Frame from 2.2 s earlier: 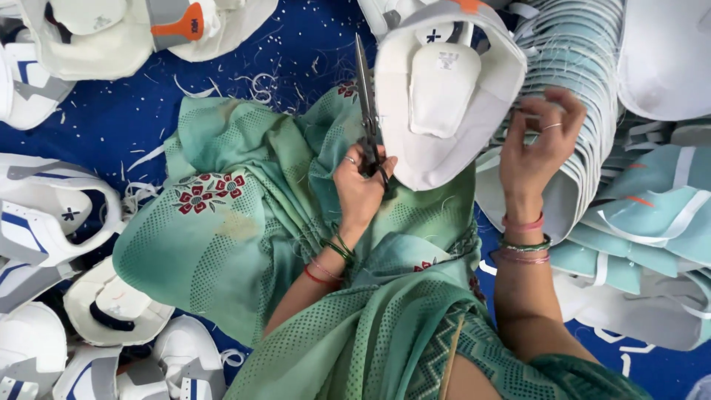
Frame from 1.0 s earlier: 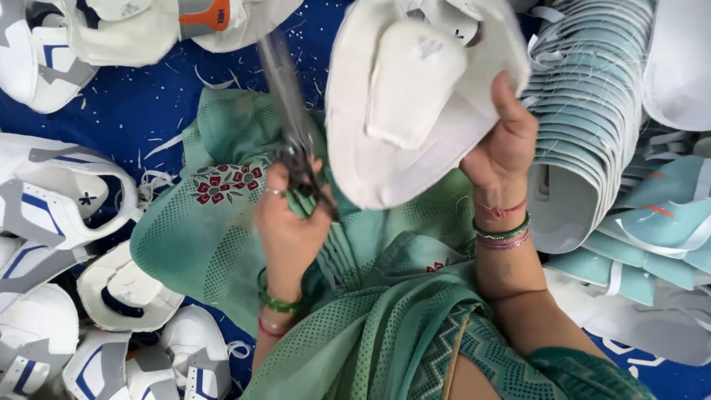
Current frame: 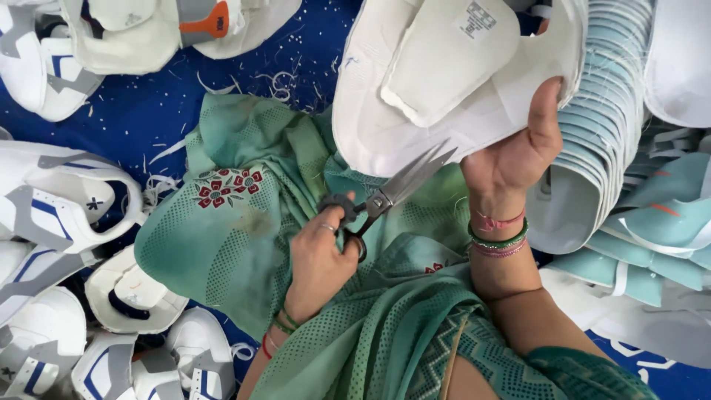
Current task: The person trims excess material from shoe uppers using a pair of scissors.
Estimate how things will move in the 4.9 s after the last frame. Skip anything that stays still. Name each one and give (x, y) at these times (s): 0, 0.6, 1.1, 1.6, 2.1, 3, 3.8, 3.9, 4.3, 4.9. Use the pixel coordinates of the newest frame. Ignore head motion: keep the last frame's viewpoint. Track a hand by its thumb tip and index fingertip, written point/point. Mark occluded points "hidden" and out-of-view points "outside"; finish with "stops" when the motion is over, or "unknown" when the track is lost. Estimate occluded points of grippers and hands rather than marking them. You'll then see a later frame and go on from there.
metal scissors: (378, 202) (374, 205) (374, 198) (377, 197) (373, 196) (322, 187) (364, 172) (334, 163) (291, 138) (273, 132)
white and grey shoe upper: (450, 78) (455, 71) (484, 61) (468, 73) (457, 77) (449, 92) (494, 88) (482, 95) (455, 119) (419, 100)
left hand: (350, 233)/(346, 209) (341, 237)/(337, 215) (347, 234)/(339, 208) (342, 226)/(341, 205) (335, 227)/(329, 201) (352, 228)/(342, 200) (338, 215)/(329, 193) (342, 207)/(332, 188) (364, 195)/(349, 174) (335, 186)/(330, 169)
right hand: (554, 86)/(539, 39) (556, 86)/(539, 46) (570, 95)/(558, 54) (556, 105)/(538, 60) (526, 89)/(529, 47) (463, 99)/(468, 73) (482, 108)/(506, 64) (492, 80)/(514, 36) (436, 96)/(445, 61) (423, 104)/(424, 80)

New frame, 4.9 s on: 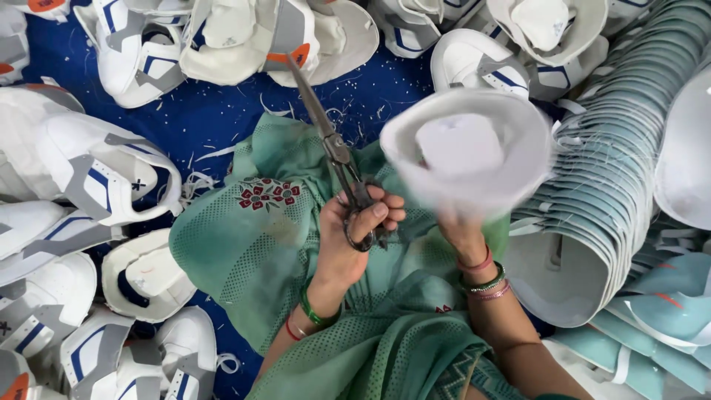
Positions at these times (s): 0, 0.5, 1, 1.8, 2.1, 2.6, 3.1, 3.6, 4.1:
metal scissors: (337, 150) (382, 218) (335, 196) outside (221, 247) (323, 223) (379, 165) (378, 169) (391, 146)
white and grey shoe upper: (469, 150) (479, 136) (418, 148) outside outside outside outside hidden hidden
white and grey shoe upper: hidden hidden hidden hidden hidden (412, 83) (451, 68) (477, 74) (502, 77)
left hand: (379, 208)/(377, 193) (373, 263)/(374, 239) (375, 245)/(360, 221) outside (272, 244)/(251, 236) (346, 261)/(336, 246) (392, 222)/(387, 201) (383, 221)/(373, 209) (386, 199)/(390, 180)
right hand: (464, 156)/(468, 137) (496, 162)/(487, 146) (438, 192)/(438, 184) (290, 149)/(283, 133) (178, 83)/(192, 49) (449, 128)/(448, 121) (469, 121)/(457, 114) (508, 134)/(505, 121) (532, 142)/(530, 130)

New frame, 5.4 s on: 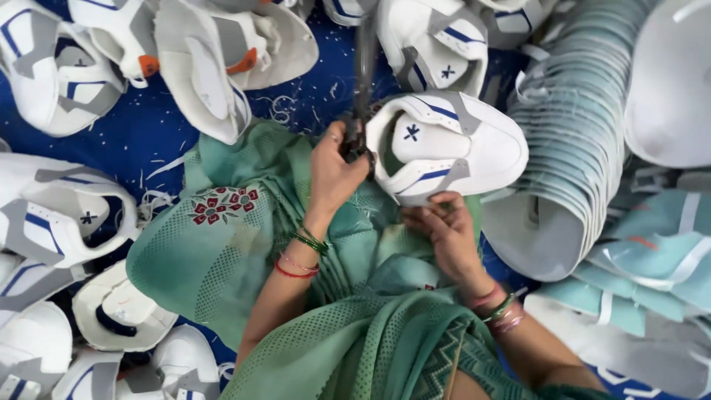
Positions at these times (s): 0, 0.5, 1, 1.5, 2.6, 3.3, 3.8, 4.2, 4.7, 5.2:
metal scissors: (359, 111) (320, 143) (397, 219) (391, 219) (400, 214) (397, 207) (389, 213) (331, 197) (355, 137) (353, 163)
white and grey shoe upper: (447, 147) (408, 143) (406, 143) (404, 141) (401, 146) (401, 144) (403, 140) (443, 105) (458, 122) (458, 122)
left hand: (369, 153)/(360, 135) (339, 168)/(318, 153) (389, 283)/(399, 264) (368, 271)/(389, 268) (381, 266)/(401, 260) (400, 265)/(406, 249) (404, 263)/(405, 245) (373, 216)/(351, 194) (387, 170)/(374, 162) (325, 189)/(319, 163)
right hand: (436, 209)/(446, 196) (405, 186)/(404, 162) (444, 163)/(442, 140) (430, 162)/(431, 151) (445, 141)/(447, 139) (417, 137)/(418, 131) (408, 144)/(405, 121) (471, 143)/(471, 127) (548, 136)/(570, 125) (443, 128)/(442, 128)

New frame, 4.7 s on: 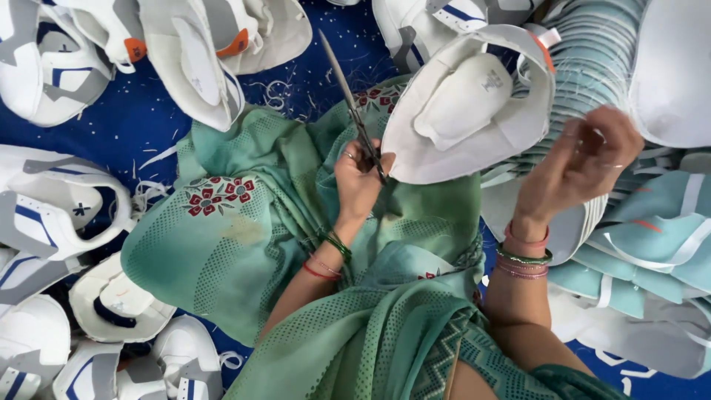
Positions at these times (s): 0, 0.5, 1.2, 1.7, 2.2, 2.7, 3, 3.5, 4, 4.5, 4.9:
metal scissors: (358, 120) (356, 147) (360, 137) (353, 143) (372, 161) (361, 103) (359, 90) (366, 132) (339, 155) (379, 152) (382, 163)
white and grey shoe upper: (467, 106) (466, 105) (462, 109) (471, 105) (468, 109) (467, 104) (467, 107) (474, 60) (518, 72) (513, 77) (506, 80)
left hand: (391, 155)/(378, 147) (326, 174)/(320, 148) (315, 144)/(317, 125) (309, 159)/(313, 139) (328, 176)/(331, 153) (382, 146)/(354, 116) (401, 142)/(390, 130) (402, 178)/(386, 172) (354, 191)/(329, 146) (371, 204)/(358, 157) (367, 212)/(359, 184)
right hand: (563, 121)/(587, 109) (451, 111)/(449, 111) (460, 104)/(461, 109) (452, 138)/(455, 128) (451, 124)/(454, 124) (430, 150)/(428, 145) (445, 232)/(435, 224) (521, 93)/(504, 61) (585, 101)/(565, 49) (580, 103)/(548, 53) (572, 102)/(530, 53)

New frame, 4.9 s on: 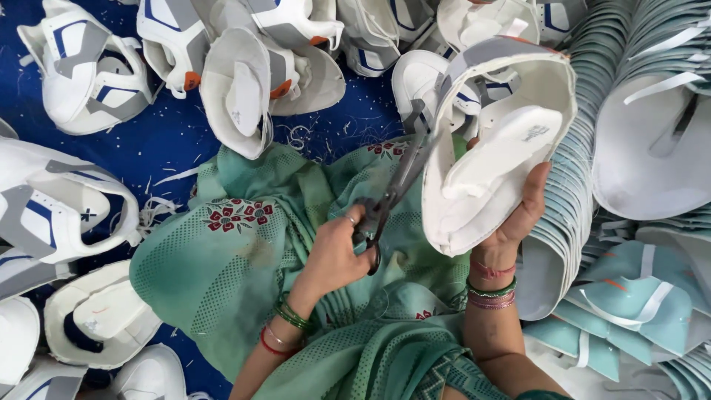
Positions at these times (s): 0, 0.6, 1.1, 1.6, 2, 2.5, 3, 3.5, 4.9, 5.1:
metal scissors: (388, 202) (357, 196) (343, 200) (357, 209) (350, 202) (384, 219) (352, 205) (330, 166) (293, 173) (300, 178)
white and grey shoe upper: (498, 144) (488, 141) (459, 112) (452, 116) (462, 130) (523, 147) (486, 166) (421, 179) (380, 200) (111, 168)
left hand: (370, 245)/(365, 219) (373, 240)/(370, 229) (343, 232)/(335, 192) (330, 228)/(333, 207) (353, 233)/(349, 212) (361, 254)/(350, 222) (369, 244)/(364, 223) (370, 223)/(369, 211) (325, 208)/(298, 219) (112, 273)/(74, 295)
right hand: (550, 166)/(516, 127) (535, 170)/(511, 137) (478, 191)/(514, 141) (465, 192)/(498, 140) (508, 192)/(499, 127) (488, 177)/(516, 163) (538, 167)/(513, 139) (458, 207)/(440, 170) (407, 191)/(399, 181) (390, 189)/(381, 184)

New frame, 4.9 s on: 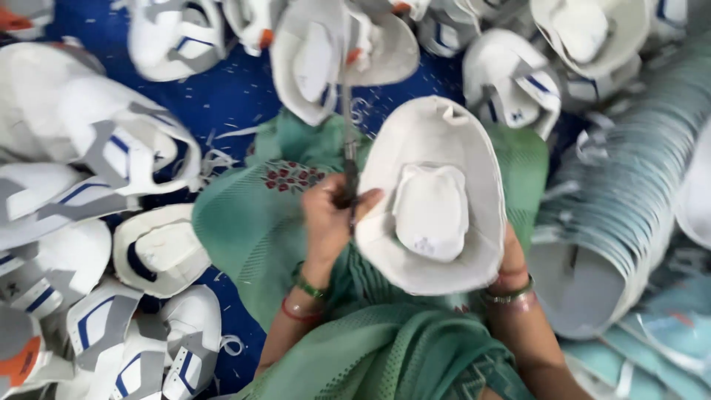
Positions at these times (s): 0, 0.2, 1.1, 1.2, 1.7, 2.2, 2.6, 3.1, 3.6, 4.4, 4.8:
metal scissors: (350, 156) (356, 162) (393, 198) (401, 188) (369, 124) (390, 138) (374, 135) (353, 138) (378, 207) (435, 213) (450, 214)
white and grey shoe upper: (431, 198) (189, 123) hidden hidden hidden hidden hidden hidden hidden hidden hidden
white and grey shoe upper: (309, 58) (309, 58) (537, 74) (537, 79) (586, 121) (517, 177) (541, 200) (541, 200) (533, 190) (517, 182) (505, 183)
left hand: (374, 196)/(346, 203) (175, 220)/(140, 233) (410, 253)/(408, 213) (412, 247)/(415, 212) (396, 175)/(390, 158) (391, 187)/(397, 164) (375, 184)/(376, 168) (356, 187)/(360, 174) (372, 224)/(370, 209) (395, 216)/(405, 202) (412, 213)/(420, 198)
right hand: (460, 194)/(453, 182) (443, 189)/(434, 183) (579, 111)/(552, 118) (580, 118)/(555, 119) (692, 172)/(678, 144) (565, 170)/(590, 152) (382, 352)/(365, 309) (392, 307)/(389, 273) (503, 233)/(512, 212) (585, 227)/(583, 226) (522, 225)/(531, 224)

